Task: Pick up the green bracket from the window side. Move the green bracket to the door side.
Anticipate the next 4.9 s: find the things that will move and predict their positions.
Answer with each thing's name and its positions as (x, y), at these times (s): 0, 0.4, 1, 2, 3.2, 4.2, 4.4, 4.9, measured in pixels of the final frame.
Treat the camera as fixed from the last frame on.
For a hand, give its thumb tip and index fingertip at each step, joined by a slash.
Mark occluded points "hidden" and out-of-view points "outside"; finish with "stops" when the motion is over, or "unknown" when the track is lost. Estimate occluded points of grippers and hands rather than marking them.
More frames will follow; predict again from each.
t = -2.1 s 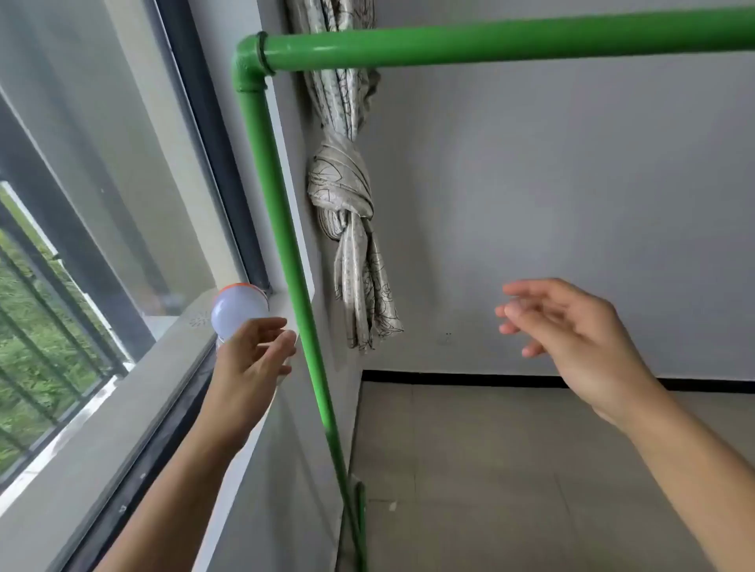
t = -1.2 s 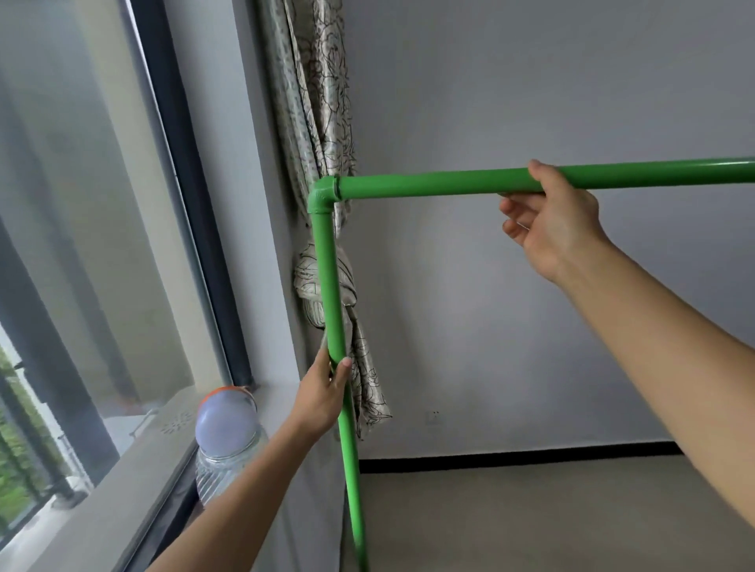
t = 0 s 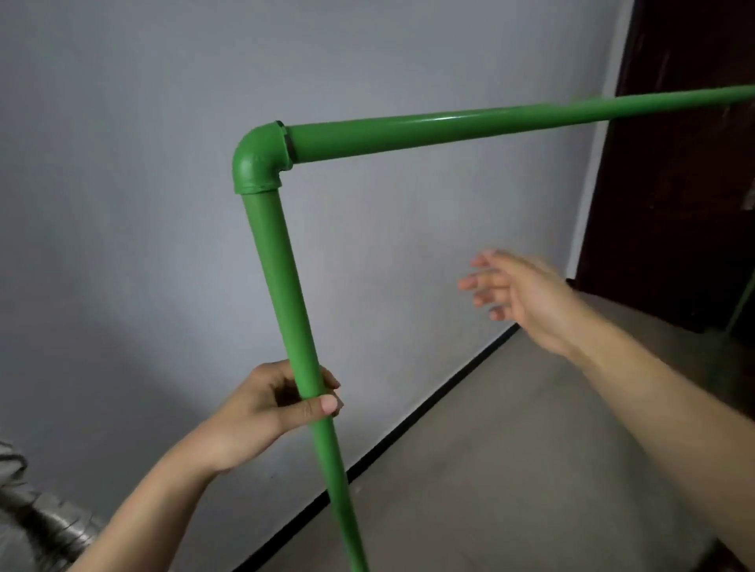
green pipe rack (bracket): (283, 283) (306, 257) (540, 241) (577, 171) (566, 187) (488, 192) (488, 190) outside
left hand: (340, 401)/(336, 389) (362, 357)/(363, 370) (565, 292)/(514, 313) (591, 197)/(564, 205) (569, 200)/(568, 201) (488, 199)/(489, 201) (489, 204)/(489, 208) (518, 300)/(517, 305)
right hand: (480, 250)/(472, 264) (364, 503)/(373, 485) (469, 433)/(485, 456) (527, 302)/(536, 310) (542, 278)/(547, 282) (478, 251)/(482, 255) (487, 261)/(489, 264) (618, 317)/(618, 320)

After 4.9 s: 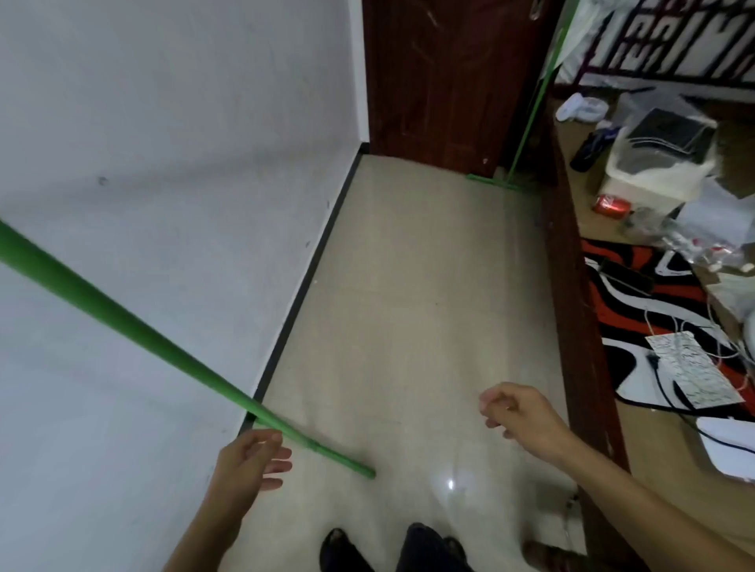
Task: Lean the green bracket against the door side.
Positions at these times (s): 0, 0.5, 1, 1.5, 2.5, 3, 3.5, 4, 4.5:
green pipe rack (bracket): (147, 339) (147, 339) (147, 339) (147, 339) (147, 339) outside outside outside outside
left hand: (279, 439)/(283, 443) (384, 305)/(388, 309) (461, 173)/(464, 177) (506, 97)/(508, 99) outside outside outside outside outside
right hand: (479, 404)/(479, 406) (576, 318)/(570, 319) (615, 211)/(609, 212) (625, 103)/(620, 105) outside outside outside outside outside

